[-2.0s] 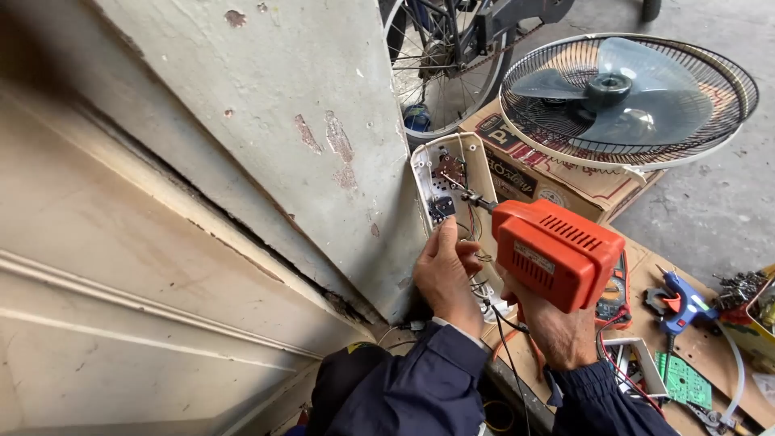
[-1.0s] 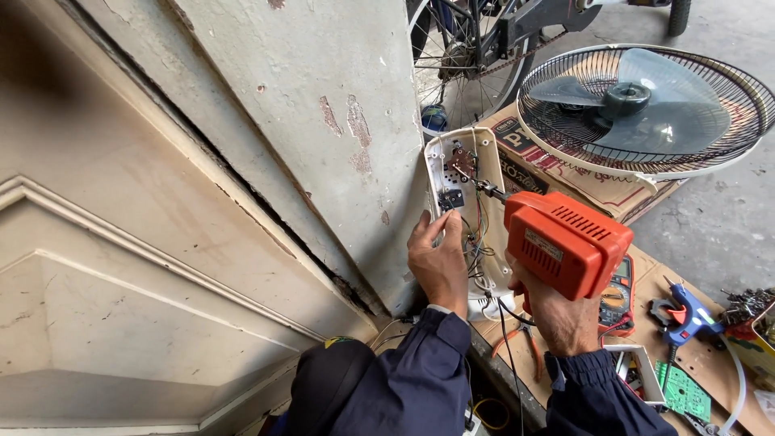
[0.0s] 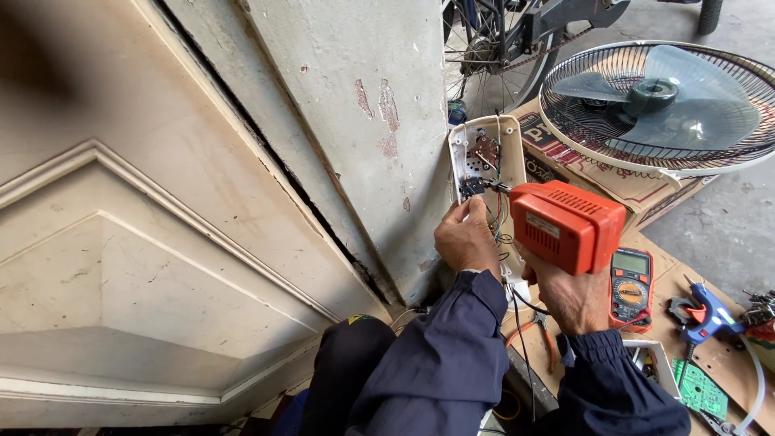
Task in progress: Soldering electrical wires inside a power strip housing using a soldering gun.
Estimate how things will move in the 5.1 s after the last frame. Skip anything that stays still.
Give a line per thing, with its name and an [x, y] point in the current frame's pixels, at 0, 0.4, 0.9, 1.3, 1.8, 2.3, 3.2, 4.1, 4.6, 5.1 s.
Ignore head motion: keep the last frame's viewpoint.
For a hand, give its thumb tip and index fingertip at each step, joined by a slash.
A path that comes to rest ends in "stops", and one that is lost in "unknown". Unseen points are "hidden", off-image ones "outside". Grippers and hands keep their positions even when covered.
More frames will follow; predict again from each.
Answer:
orange soldering gun: [563, 226] [551, 227] [548, 226] [543, 225] stops
right hand: [515, 237]/[518, 270] [512, 251]/[522, 287] [507, 246]/[516, 282] [507, 251]/[513, 278] [501, 238]/[508, 267] [501, 240]/[507, 262] [498, 234]/[508, 268] [494, 236]/[509, 262] [495, 233]/[512, 262] [492, 231]/[507, 267]

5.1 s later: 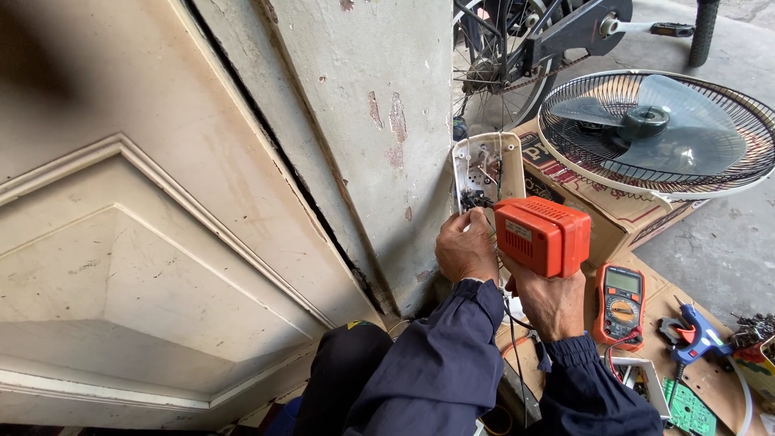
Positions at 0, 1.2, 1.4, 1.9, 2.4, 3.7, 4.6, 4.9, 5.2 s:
orange soldering gun: [540, 236] [542, 235] [542, 235] [542, 235] [543, 235] [651, 247] [770, 301] outside outside
right hand: [493, 242]/[506, 278] [502, 249]/[508, 269] [503, 250]/[508, 269] [506, 246]/[509, 265] [501, 244]/[508, 265] [585, 232]/[595, 229] [709, 262]/[726, 262] [724, 271]/[741, 273] [721, 279]/[748, 286]

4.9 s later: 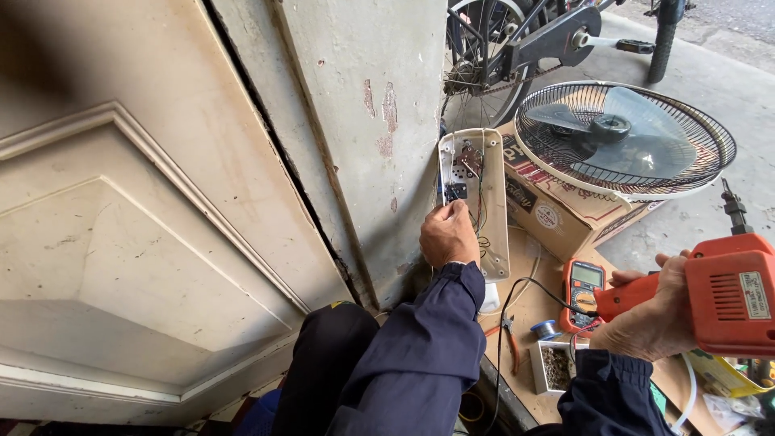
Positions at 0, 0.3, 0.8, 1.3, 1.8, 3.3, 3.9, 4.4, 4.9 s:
orange soldering gun: [724, 291] [725, 297] [709, 297] [662, 297] [550, 240] [521, 237] [520, 240] [512, 234] [513, 235]
left hand: [457, 206]/[463, 207] [457, 205]/[464, 208] [457, 203]/[461, 208] [458, 208]/[460, 215] [447, 187]/[445, 185] [450, 191]/[449, 188] stops
right hand: [679, 257]/[692, 259] [676, 264]/[697, 271] [659, 264]/[676, 266] [607, 268]/[633, 268] [503, 240]/[509, 232] [476, 241]/[476, 254] [477, 244]/[478, 256] [471, 237]/[472, 252] [472, 240]/[473, 254]

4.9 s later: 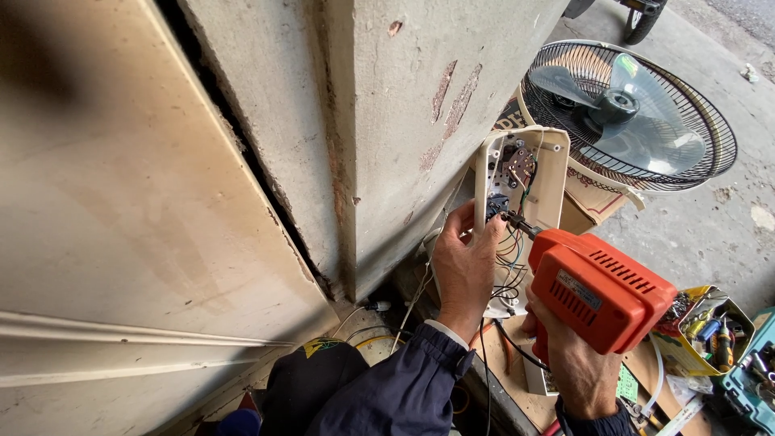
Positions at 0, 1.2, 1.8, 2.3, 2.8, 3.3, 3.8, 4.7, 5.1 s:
orange soldering gun: [595, 289] [593, 289] [597, 291] [637, 299] outside outside [614, 395] outside [745, 363]
cream plastic housing with switches and wires: [517, 218] [516, 219] [517, 219] [516, 221] [520, 223] [521, 216] [521, 214] [511, 236] [514, 229]
left hand: [496, 219]/[488, 206] [494, 220]/[487, 206] [496, 216]/[488, 206] [500, 215]/[491, 206] [504, 219]/[487, 211] [525, 217]/[495, 204] [527, 216]/[497, 203] [509, 222]/[494, 214] [506, 219]/[479, 203]
right hand: [533, 287]/[532, 304] [531, 288]/[530, 305] [532, 288]/[529, 299] [565, 292]/[573, 278] [727, 331]/outside outside [585, 397]/[591, 417] [748, 416]/[752, 397] [640, 339]/[667, 327]

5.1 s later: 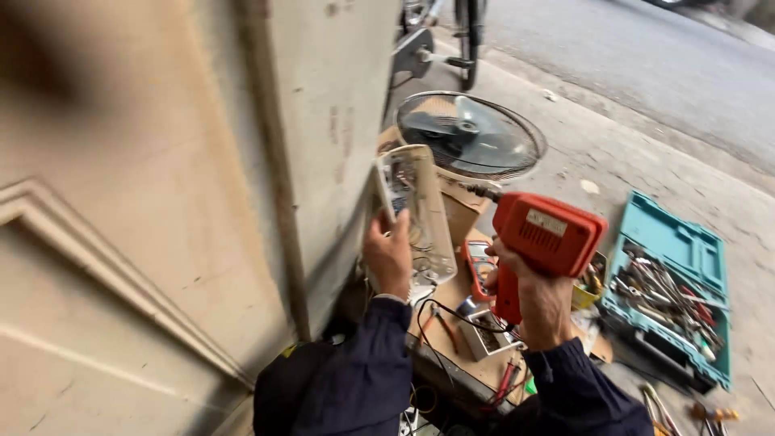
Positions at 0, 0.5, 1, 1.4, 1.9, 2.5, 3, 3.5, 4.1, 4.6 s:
orange soldering gun: [542, 236] [475, 237] [467, 238] [466, 236] stops
right hand: [493, 244]/[507, 235] [433, 244]/[437, 251] [432, 254]/[437, 243] [431, 252]/[435, 246] stops

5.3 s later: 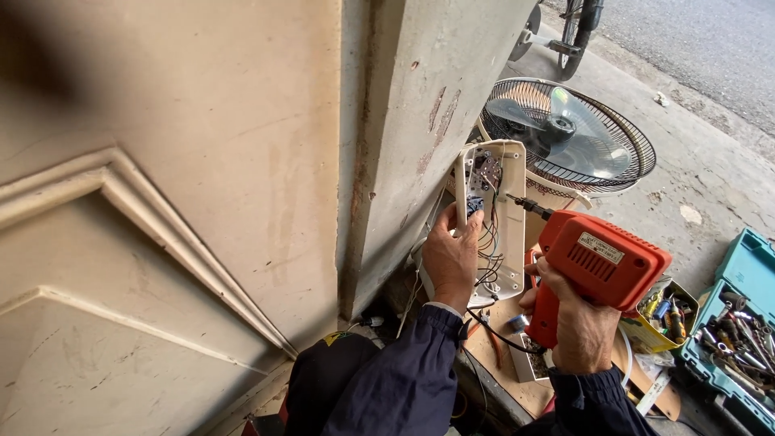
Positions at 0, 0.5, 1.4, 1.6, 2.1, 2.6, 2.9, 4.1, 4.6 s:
orange soldering gun: [596, 262] [598, 261] [628, 265] [630, 266] [625, 265] [626, 264] [627, 264] [612, 252] [619, 252]
cream plastic housing with switches and wires: [493, 223] [494, 221] [498, 221] [497, 220] [497, 219] [498, 219] [500, 218] [512, 224] [512, 224]
left hand: [478, 212]/[466, 207] [482, 212]/[467, 205] [485, 211]/[472, 207] [485, 211]/[471, 208] [485, 211]/[472, 207] [487, 211]/[473, 207] [488, 211]/[475, 206] [520, 262]/[504, 241] [517, 243]/[489, 229]
right hand: [543, 261]/[549, 249] [548, 262]/[553, 248] [579, 264]/[582, 259] [579, 264]/[585, 256] [577, 263]/[579, 256] [576, 263]/[581, 255] [578, 262]/[582, 255] [569, 241]/[588, 235] [572, 248]/[589, 238]

